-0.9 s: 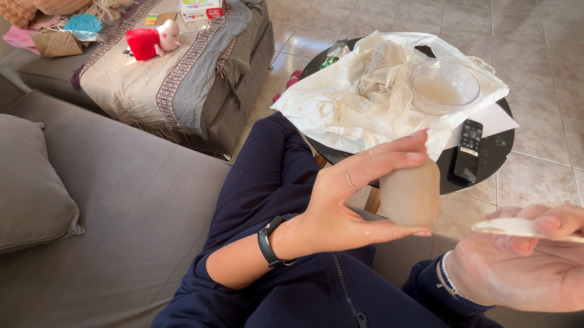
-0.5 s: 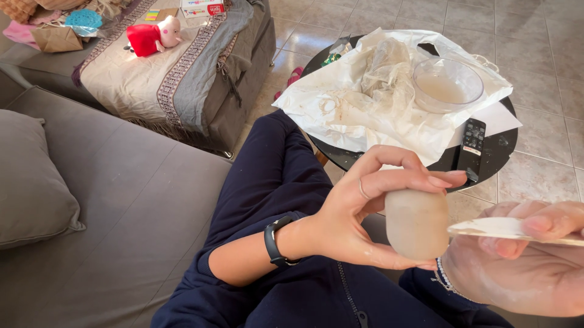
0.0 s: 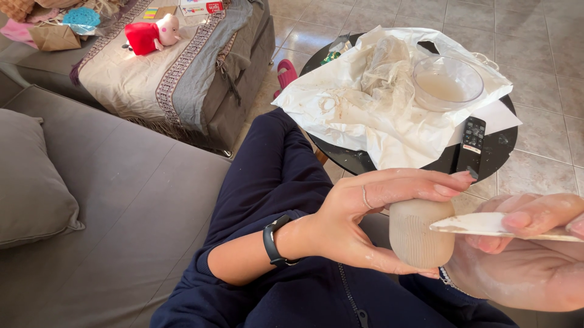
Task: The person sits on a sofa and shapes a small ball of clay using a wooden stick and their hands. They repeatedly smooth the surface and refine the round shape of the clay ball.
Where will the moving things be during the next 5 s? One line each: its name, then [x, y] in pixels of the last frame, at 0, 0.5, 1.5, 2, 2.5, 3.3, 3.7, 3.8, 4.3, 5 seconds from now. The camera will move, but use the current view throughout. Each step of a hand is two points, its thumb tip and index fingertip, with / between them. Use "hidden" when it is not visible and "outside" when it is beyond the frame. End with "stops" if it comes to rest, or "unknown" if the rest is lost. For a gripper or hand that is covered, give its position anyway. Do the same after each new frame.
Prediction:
beige clay ball: [422, 233] [417, 230] [408, 221] [425, 232] [422, 227] [416, 220] [420, 240] [424, 240] [413, 224] [411, 219]
wooden sculpting stick: [509, 227] [504, 236] [516, 267] [512, 234] [501, 235] [496, 257] [530, 254] [529, 245] [516, 226] [499, 221]
left hand: [427, 276]/[441, 199] [422, 277]/[434, 195] [414, 268]/[416, 184] [429, 274]/[445, 196] [430, 269]/[442, 191] [420, 264]/[427, 181] [428, 282]/[448, 197] [428, 281]/[449, 202] [415, 273]/[427, 197] [418, 270]/[426, 190]
right hand: outside/[575, 228] outside/[560, 236] outside/[569, 265] outside/[579, 234] outside/[560, 237] outside/[542, 264] outside/[553, 254] outside/[539, 254] outside/[571, 232] outside/[549, 226]

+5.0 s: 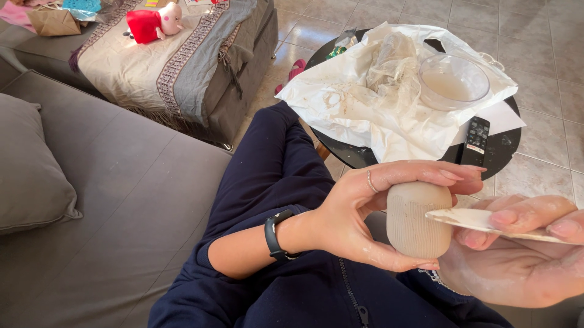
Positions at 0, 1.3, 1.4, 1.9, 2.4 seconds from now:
beige clay ball: [419, 220] [418, 219] [419, 221] [410, 182] [420, 209]
wooden sculpting stick: [504, 224] [521, 249] [528, 239] [565, 258] [507, 212]
left hand: [424, 270]/[436, 191] [421, 272]/[431, 195] [426, 273]/[444, 194] [425, 230]/[420, 135] [423, 252]/[433, 186]
right hand: outside/[554, 230] outside/[582, 250] outside [582, 269]/[569, 268] outside/[553, 214]

